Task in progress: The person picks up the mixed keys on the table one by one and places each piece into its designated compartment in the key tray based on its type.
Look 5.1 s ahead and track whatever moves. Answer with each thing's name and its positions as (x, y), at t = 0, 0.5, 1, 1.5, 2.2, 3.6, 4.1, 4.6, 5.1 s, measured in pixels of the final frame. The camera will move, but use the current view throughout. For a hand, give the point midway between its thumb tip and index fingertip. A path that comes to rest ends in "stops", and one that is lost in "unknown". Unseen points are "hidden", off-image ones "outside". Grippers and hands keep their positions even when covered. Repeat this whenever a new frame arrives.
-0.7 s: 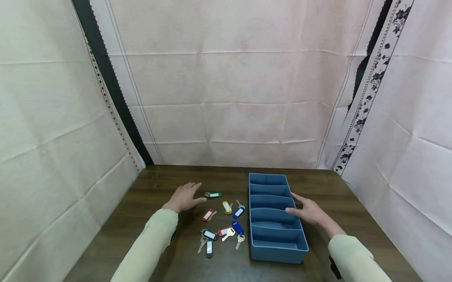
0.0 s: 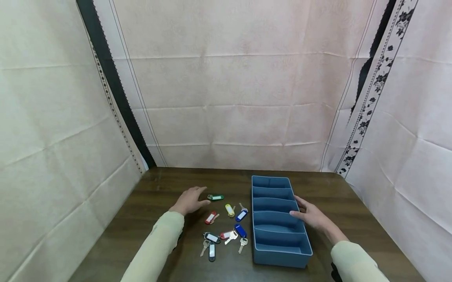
key with green tag: (217, 197) (217, 197) (217, 197) (217, 198) (218, 196) (247, 174) (260, 174) hidden hidden
left hand: (206, 195) (208, 195) (210, 196) (210, 197) (211, 194) (245, 172) (258, 170) (261, 170) (243, 172)

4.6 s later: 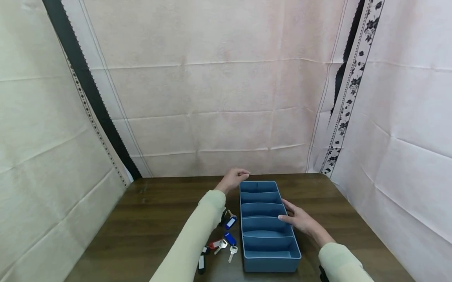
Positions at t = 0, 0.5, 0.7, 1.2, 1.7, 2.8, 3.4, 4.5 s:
key with black tag: (201, 248) (201, 248) (201, 248) (201, 248) (201, 248) (201, 248) (200, 248) (200, 228)
left hand: (248, 175) (230, 177) (224, 179) (208, 191) (193, 211) (191, 244) (191, 246) (197, 220)

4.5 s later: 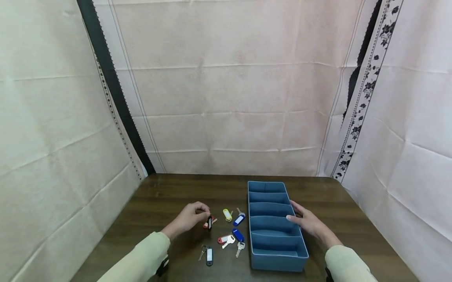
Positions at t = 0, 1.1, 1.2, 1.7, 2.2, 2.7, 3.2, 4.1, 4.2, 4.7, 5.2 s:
key with black tag: (210, 222) (238, 196) (240, 194) (253, 187) (259, 190) hidden hidden hidden hidden hidden hidden
left hand: (208, 214) (235, 188) (237, 186) (250, 179) (258, 182) (254, 182) (243, 180) (219, 193) (217, 195) (208, 212) (204, 228)

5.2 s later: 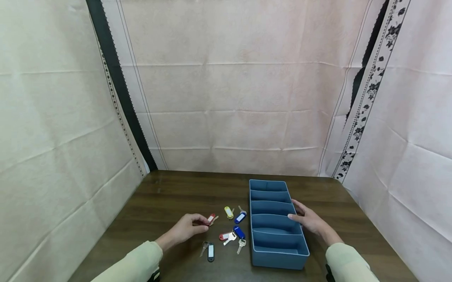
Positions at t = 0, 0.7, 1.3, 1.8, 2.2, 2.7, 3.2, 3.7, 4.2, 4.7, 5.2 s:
key with black tag: (209, 251) (209, 251) (210, 251) (210, 250) (209, 251) (212, 244) (216, 231) (226, 217) (234, 210) (241, 201) (253, 193)
left hand: (207, 225) (207, 242) (207, 244) (207, 243) (208, 241) (210, 233) (215, 221) (223, 210) (230, 202) (239, 193) (252, 184)

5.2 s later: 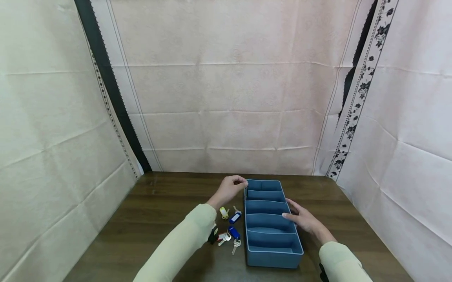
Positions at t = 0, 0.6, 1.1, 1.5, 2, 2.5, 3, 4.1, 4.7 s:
key with black tag: (247, 193) (259, 186) (263, 190) hidden hidden hidden hidden hidden hidden
left hand: (246, 183) (258, 179) (262, 181) (256, 180) (244, 179) (230, 187) (216, 194) (198, 218) (201, 222)

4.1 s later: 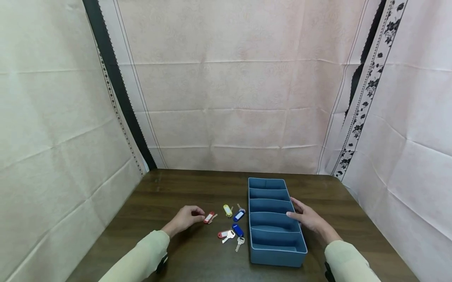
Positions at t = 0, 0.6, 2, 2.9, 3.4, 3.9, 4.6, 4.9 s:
key with red tag: (210, 218) (210, 217) (211, 217) (211, 217) (211, 215) (217, 209) (232, 201) (238, 199)
left hand: (202, 216) (205, 219) (206, 221) (206, 213) (208, 207) (215, 202) (231, 194) (238, 190)

